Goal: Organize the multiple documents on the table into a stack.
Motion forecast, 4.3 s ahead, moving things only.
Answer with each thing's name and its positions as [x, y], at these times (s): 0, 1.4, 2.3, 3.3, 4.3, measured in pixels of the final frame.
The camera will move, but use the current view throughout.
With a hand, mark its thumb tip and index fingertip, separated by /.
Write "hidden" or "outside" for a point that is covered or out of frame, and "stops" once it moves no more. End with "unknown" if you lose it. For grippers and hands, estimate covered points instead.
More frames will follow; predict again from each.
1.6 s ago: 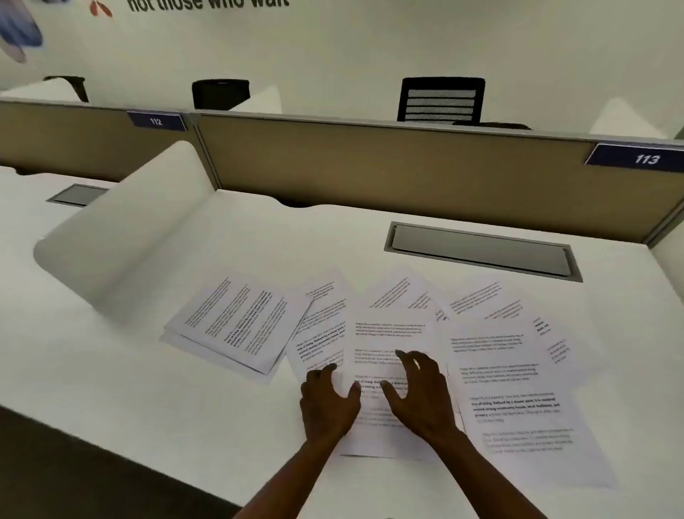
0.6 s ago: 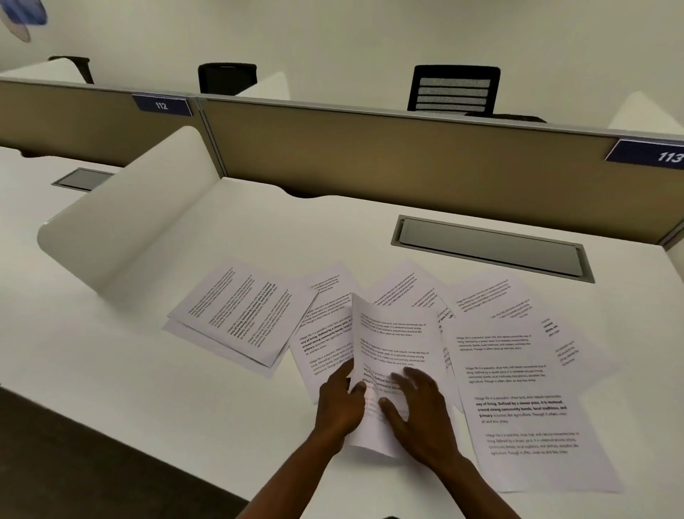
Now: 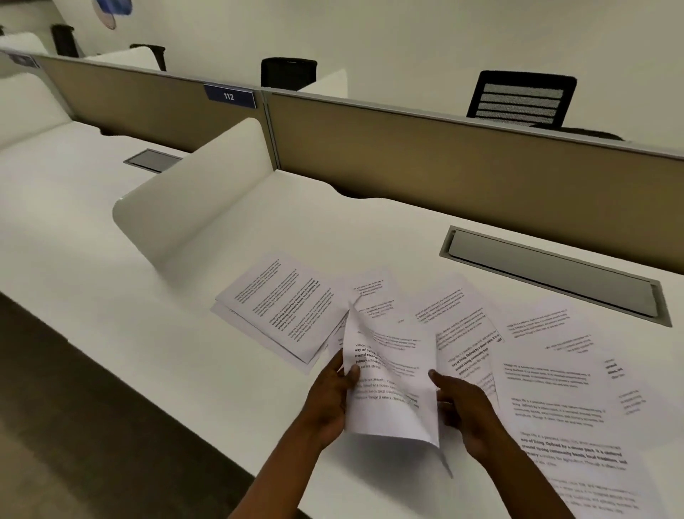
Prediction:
stack of printed papers: [391, 377] [309, 308] [307, 300] [367, 345] [384, 351]
left hand: [363, 367]/[363, 346] [286, 340]/[246, 320] [291, 304]/[276, 286] [352, 344]/[335, 337] [359, 332]/[345, 314]
right hand: [429, 376]/[431, 379] [336, 297]/[341, 288] [338, 291]/[347, 282] [399, 325]/[403, 312] [409, 330]/[417, 315]

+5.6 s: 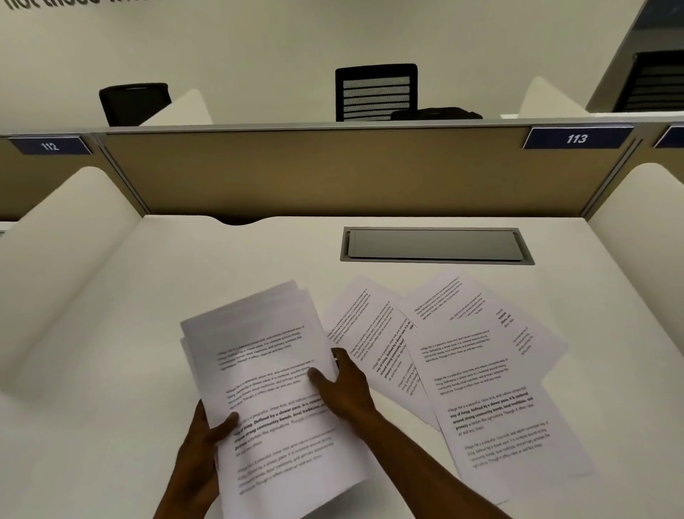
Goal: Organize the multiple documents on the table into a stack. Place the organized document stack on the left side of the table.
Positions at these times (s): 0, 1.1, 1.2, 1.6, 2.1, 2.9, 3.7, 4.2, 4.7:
stack of printed papers: [276, 405] [310, 374] [316, 368] [318, 355] [315, 364] [373, 370] [493, 414] stops
left hand: [243, 418]/[231, 384] [277, 371]/[283, 339] [277, 367]/[280, 337] [284, 371]/[271, 343] [286, 380]/[272, 352] [344, 394]/[340, 375] [484, 454]/[445, 414] [511, 486]/[451, 418] [514, 510]/[461, 422]
right hand: [309, 367]/[326, 348] [344, 365]/[341, 349] [352, 354]/[351, 338] [361, 363]/[368, 337] [361, 376]/[364, 354] [427, 382]/[430, 354] [545, 420]/[552, 395] [538, 412]/[554, 404] [526, 404]/[553, 402]

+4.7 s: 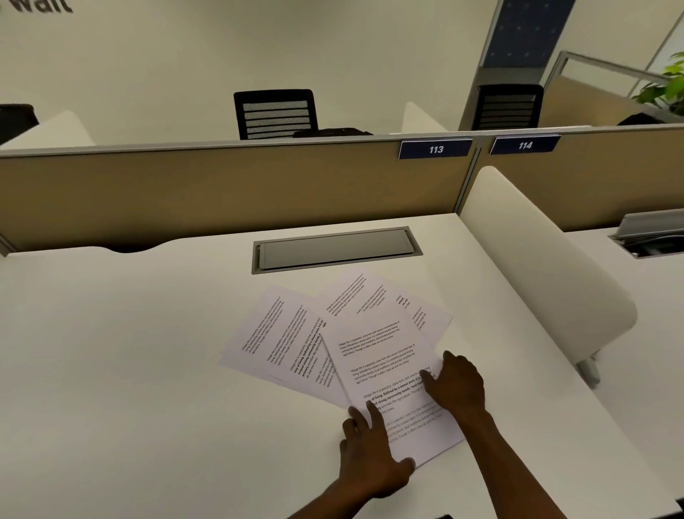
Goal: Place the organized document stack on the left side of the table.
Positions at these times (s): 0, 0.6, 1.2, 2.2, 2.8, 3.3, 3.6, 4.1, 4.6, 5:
stack of printed papers: [393, 383] [394, 380] [352, 358] [399, 336] [401, 337] [399, 331] [395, 328] [395, 314] [406, 335] [409, 332]
left hand: [416, 459]/[370, 398] [412, 460]/[368, 399] [417, 439]/[381, 407] [402, 411]/[389, 361] [398, 416]/[389, 368] [402, 418]/[389, 368] [392, 383]/[365, 343] [358, 313]/[358, 304] [372, 342]/[371, 328] [372, 351]/[372, 342]
right hand: [421, 368]/[442, 362] [422, 361]/[437, 352] [354, 396]/[353, 366] [422, 308]/[424, 300] [404, 309]/[423, 295] [413, 305]/[415, 288] [414, 304]/[408, 286] [438, 324]/[439, 309] [432, 343]/[440, 323] [436, 343]/[438, 330]

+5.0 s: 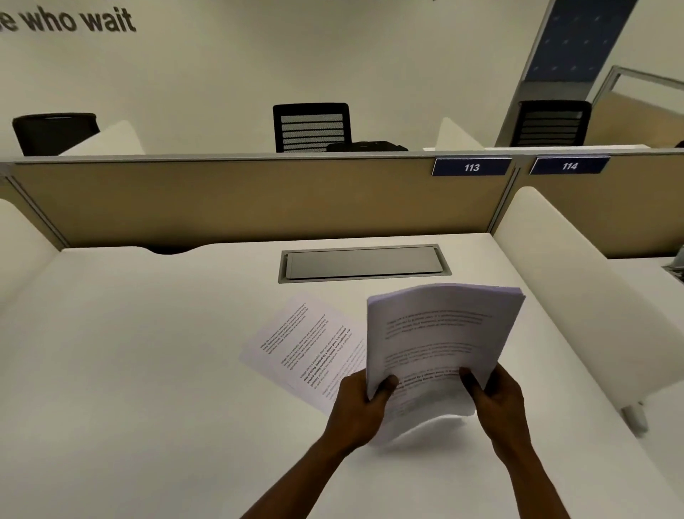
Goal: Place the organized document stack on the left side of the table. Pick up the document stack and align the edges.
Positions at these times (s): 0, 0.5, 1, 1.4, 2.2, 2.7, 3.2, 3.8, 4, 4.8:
stack of printed papers: [434, 358] [379, 357] [310, 344] [306, 348] [306, 347] [305, 352] [309, 349] [327, 335] [328, 339] [328, 333]
printed paper sheets: [313, 351] [313, 351] [313, 351] [313, 351] [334, 395] [330, 404] [325, 419] hidden hidden hidden
left hand: [394, 376]/[394, 365] [359, 387]/[357, 375] [301, 373]/[296, 364] [303, 365]/[295, 360] [290, 357]/[273, 352] [290, 367]/[263, 352] [282, 380]/[266, 351] [287, 344]/[277, 321] [291, 348]/[280, 325] [287, 337]/[284, 321]
right hand: [462, 373]/[465, 359] [425, 359]/[424, 347] [337, 323]/[335, 309] [335, 331]/[342, 314] [331, 332]/[340, 317] [334, 336]/[348, 319] [346, 346]/[348, 331] [362, 338]/[369, 316] [363, 340]/[367, 321] [374, 332]/[366, 326]

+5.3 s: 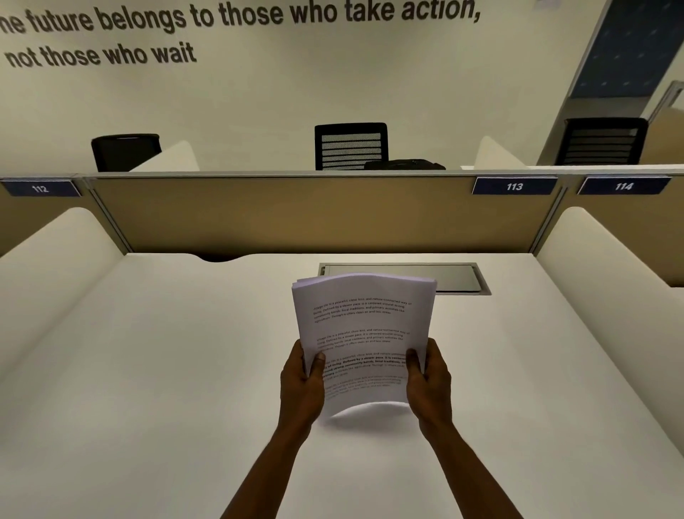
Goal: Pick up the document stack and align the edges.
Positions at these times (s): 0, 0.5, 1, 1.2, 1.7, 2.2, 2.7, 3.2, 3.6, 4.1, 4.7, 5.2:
stack of printed papers: [366, 342] [363, 347] [362, 351] [360, 349] [360, 345] [360, 357] [359, 360] [355, 357] [350, 371] [347, 326] [357, 345] [355, 343]
left hand: [320, 355]/[322, 338] [304, 328]/[271, 297] [335, 313]/[340, 317] [320, 312]/[326, 319] [298, 328]/[303, 336] [298, 356]/[300, 350] [299, 360]/[298, 351] [297, 354]/[274, 333] [332, 335]/[332, 308] [303, 309]/[311, 310] [317, 351]/[322, 343] [317, 354]/[322, 344]
right hand: [411, 351]/[406, 343] [418, 347]/[413, 344] [412, 334]/[402, 329] [421, 339]/[433, 307] [421, 350]/[421, 333] [417, 365]/[419, 351] [413, 369]/[417, 352] [414, 359]/[413, 345] [403, 339]/[396, 339] [402, 339]/[427, 295] [390, 357]/[391, 343] [388, 361]/[389, 344]

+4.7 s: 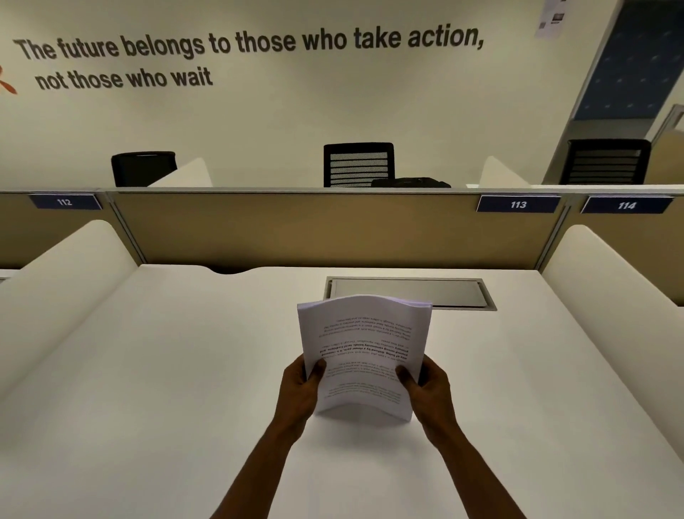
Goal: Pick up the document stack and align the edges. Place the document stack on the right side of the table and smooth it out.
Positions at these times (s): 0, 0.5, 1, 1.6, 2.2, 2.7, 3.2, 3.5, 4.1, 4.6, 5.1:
stack of printed papers: [363, 355] [362, 354] [356, 349] [357, 347] [344, 357] [340, 360] [339, 364] [329, 351] [327, 340] [302, 318] [244, 301]
left hand: [325, 360]/[330, 353] [324, 363]/[329, 354] [318, 343]/[272, 312] [314, 325]/[319, 326] [292, 349]/[292, 349] [292, 363]/[289, 357] [287, 372]/[287, 367] [279, 368]/[283, 364] [294, 376]/[283, 364] [244, 333]/[241, 325] [198, 320]/[197, 312]
right hand: [396, 368]/[397, 354] [394, 372]/[395, 355] [402, 361]/[397, 349] [411, 339]/[431, 305] [399, 368]/[398, 356] [393, 378]/[394, 360] [400, 375]/[398, 359] [396, 335]/[405, 318] [352, 356]/[360, 329] [328, 329]/[336, 302] [269, 303]/[271, 282]

